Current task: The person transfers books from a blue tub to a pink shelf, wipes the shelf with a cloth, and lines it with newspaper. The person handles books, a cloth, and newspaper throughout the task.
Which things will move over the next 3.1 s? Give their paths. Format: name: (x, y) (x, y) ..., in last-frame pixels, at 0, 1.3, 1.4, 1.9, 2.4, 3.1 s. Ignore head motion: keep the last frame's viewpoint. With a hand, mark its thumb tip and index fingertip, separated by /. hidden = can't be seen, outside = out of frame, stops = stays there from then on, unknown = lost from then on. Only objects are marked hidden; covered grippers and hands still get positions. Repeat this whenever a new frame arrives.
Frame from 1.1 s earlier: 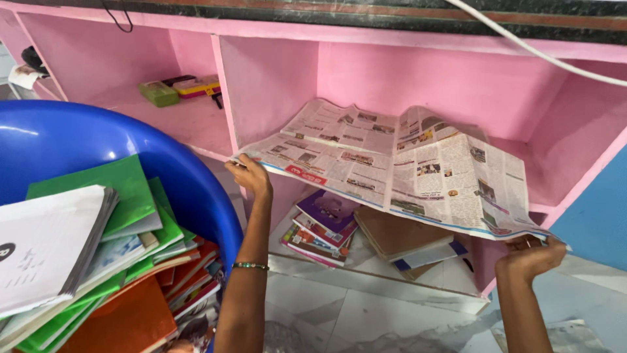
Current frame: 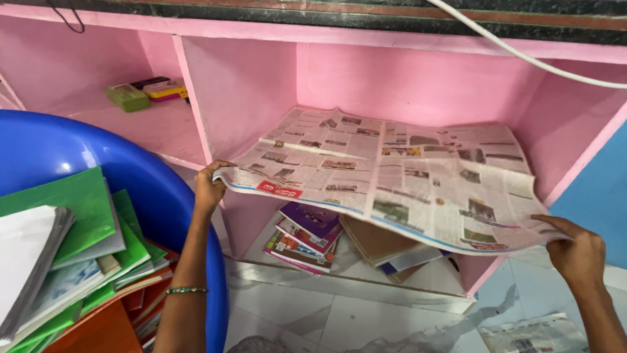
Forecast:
large newspaper sheet: (380, 175) (378, 154) (379, 148) (378, 152) (373, 157) (372, 154)
left hand: (227, 178)/(233, 167) (231, 140)/(230, 142) (232, 141)/(231, 146) (239, 146)/(233, 143) (246, 157)/(232, 148) (308, 174)/(263, 162)
right hand: (555, 236)/(541, 218) (519, 179)/(516, 184) (522, 179)/(522, 184) (515, 188)/(522, 200) (512, 196)/(520, 202) (465, 185)/(464, 182)

